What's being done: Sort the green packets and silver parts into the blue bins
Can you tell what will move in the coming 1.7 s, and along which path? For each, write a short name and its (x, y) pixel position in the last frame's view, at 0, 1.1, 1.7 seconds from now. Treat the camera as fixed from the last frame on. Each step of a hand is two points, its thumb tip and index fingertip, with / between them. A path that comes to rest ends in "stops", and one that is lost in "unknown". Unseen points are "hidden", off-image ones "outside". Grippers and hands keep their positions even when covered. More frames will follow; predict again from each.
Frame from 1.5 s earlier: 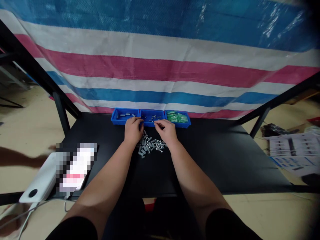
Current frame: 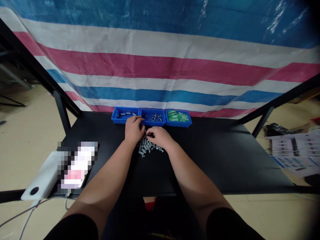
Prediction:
small silver metal part: (147, 136) (149, 130) (148, 128)
right hand: (148, 137)/(146, 136) (150, 131)/(147, 129) (150, 130)/(147, 129)

